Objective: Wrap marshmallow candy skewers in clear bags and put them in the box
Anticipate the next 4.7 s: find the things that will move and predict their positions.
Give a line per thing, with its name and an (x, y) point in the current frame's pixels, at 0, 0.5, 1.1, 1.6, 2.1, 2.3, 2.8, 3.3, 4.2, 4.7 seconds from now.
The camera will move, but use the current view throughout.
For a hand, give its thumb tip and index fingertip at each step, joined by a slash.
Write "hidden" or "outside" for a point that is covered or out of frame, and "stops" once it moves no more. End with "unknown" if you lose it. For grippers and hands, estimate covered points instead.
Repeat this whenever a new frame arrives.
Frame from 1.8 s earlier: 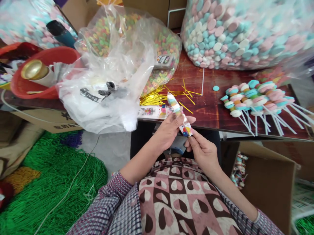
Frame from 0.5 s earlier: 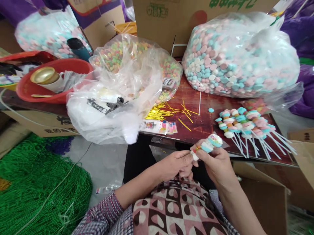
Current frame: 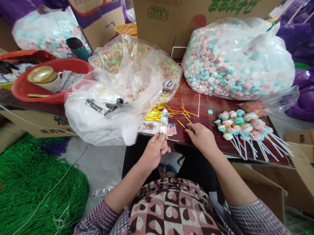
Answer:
bagged pastel marshmallow skewer: (164, 123) (162, 124) (161, 123) (160, 123) (164, 121) (163, 121) (167, 121) (162, 121) (163, 121) (171, 123)
gold twist tie: (182, 125) (182, 121) (183, 119) (187, 123) (183, 124) (184, 124) (171, 130) (175, 128) (180, 127) hidden
left hand: (167, 131)/(167, 138) (165, 131)/(166, 138) (165, 131)/(165, 137) (163, 131)/(164, 137) (169, 128)/(168, 135) (167, 127)/(167, 134) (172, 130)/(170, 134) (166, 129)/(166, 133) (167, 130)/(166, 133) (174, 133)/(172, 136)
right hand: (188, 128)/(186, 126) (188, 123)/(187, 123) (187, 120)/(186, 122) (188, 121)/(190, 123) (182, 121)/(184, 122) (185, 120)/(188, 121) (172, 130)/(172, 128) (186, 123)/(184, 121) (183, 126)/(183, 126) (175, 135)/(174, 135)

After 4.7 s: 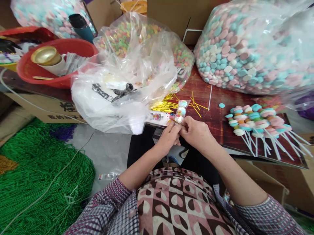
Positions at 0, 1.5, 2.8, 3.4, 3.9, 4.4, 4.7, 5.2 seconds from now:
bagged pastel marshmallow skewer: (181, 114) (200, 119) (191, 115) (204, 123) (200, 118) (197, 118) (190, 151) (192, 160)
gold twist tie: hidden hidden (188, 129) (189, 134) (192, 133) (191, 134) hidden hidden
left hand: (183, 124)/(181, 127) (188, 128)/(184, 141) (188, 126)/(184, 134) (192, 133)/(190, 144) (193, 126)/(190, 140) (189, 130)/(191, 133) (191, 128)/(204, 137) (186, 121)/(191, 145)
right hand: (183, 127)/(182, 127) (189, 133)/(185, 125) (192, 129)/(190, 132) (192, 134)/(191, 135) (192, 131)/(192, 136) (191, 133)/(191, 136) (194, 133)/(193, 135) (194, 138)/(192, 141)

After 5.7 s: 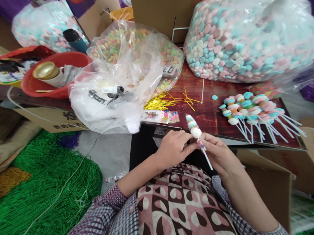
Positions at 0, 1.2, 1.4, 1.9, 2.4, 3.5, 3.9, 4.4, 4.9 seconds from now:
bagged pastel marshmallow skewer: (195, 131) (246, 181) hidden hidden hidden hidden hidden hidden hidden
clear printed candy bag: hidden hidden hidden (166, 118) (164, 119) (192, 129) (191, 132) (195, 135) (196, 136)
left hand: (198, 144)/(196, 143) (162, 113)/(159, 110) (161, 109)/(159, 111) (160, 114)/(159, 114) (160, 112)/(157, 112) (187, 129)/(183, 132) (189, 127)/(183, 134) (191, 132)/(185, 136) (192, 132)/(189, 136)
right hand: (198, 139)/(200, 145) (245, 188)/(241, 184) (244, 178)/(238, 172) (192, 136)/(186, 134) (183, 132)/(178, 131) (200, 125)/(201, 131) (198, 127)/(199, 131) (200, 127)/(201, 134) (207, 126)/(208, 140)

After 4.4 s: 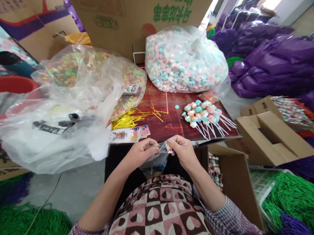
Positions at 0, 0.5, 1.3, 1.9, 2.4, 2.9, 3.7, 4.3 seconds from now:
clear printed candy bag: (163, 148) (165, 149) (151, 136) (151, 139) (153, 147) (154, 148) (146, 139) (138, 127)
pink, white, orange and blue marshmallow skewer: hidden hidden (196, 118) (176, 138) (175, 147) (172, 146) (162, 145) (156, 138)
left hand: (159, 146)/(157, 150) (160, 145)/(160, 149) (145, 138)/(148, 140) (143, 140)/(147, 142) (145, 141)/(149, 141) (145, 144)/(149, 144) (144, 138)/(149, 137) (147, 122)/(138, 108)
right hand: (166, 139)/(169, 145) (172, 137)/(177, 149) (201, 127)/(200, 127) (196, 148)/(192, 147) (199, 150)/(197, 151) (195, 151)/(194, 153) (180, 155)/(181, 158) (169, 150)/(169, 152)

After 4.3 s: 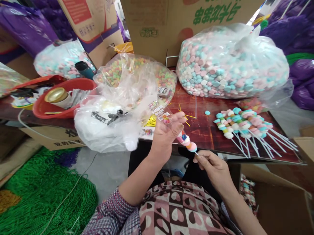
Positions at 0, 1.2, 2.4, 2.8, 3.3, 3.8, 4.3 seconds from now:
clear printed candy bag: (172, 126) (161, 124) (157, 119) (156, 121) (160, 129) (159, 125) (160, 127)
pink, white, orange and blue marshmallow skewer: (186, 140) (179, 138) (174, 136) (173, 138) (173, 144) (175, 140) (175, 140)
left hand: (183, 123)/(173, 108) (170, 126)/(174, 116) (177, 128)/(180, 130) (164, 124)/(166, 113) (163, 123)/(171, 125) (170, 126)/(175, 126) (166, 125)/(171, 123)
right hand: (197, 155)/(196, 157) (193, 154)/(191, 153) (187, 152)/(184, 157) (188, 153)/(187, 153) (190, 156)/(187, 166) (188, 154)/(188, 155) (189, 155)/(187, 154)

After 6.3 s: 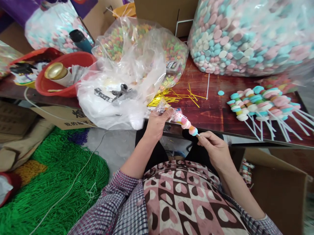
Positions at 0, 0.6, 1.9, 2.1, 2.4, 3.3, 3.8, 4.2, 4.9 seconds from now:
clear printed candy bag: (170, 112) (169, 112) (170, 114) (169, 113) (172, 114) (172, 106) (179, 104) (187, 114) (194, 122)
pink, white, orange and blue marshmallow skewer: (186, 123) (185, 125) (185, 125) (184, 126) (185, 126) (182, 124) (184, 123) (184, 133) (189, 137)
left hand: (174, 108)/(170, 107) (173, 108)/(170, 110) (171, 107)/(170, 109) (172, 108)/(169, 113) (176, 110)/(172, 115) (182, 115)/(184, 116) (190, 120)/(188, 117) (194, 130)/(190, 127) (195, 136)/(196, 134)
right hand: (199, 136)/(198, 138) (198, 138)/(198, 139) (200, 134)/(199, 138) (198, 136)/(198, 137) (198, 135)/(198, 138) (194, 135)/(191, 139) (189, 132)/(187, 137) (202, 127)/(200, 124) (198, 131)/(198, 131)

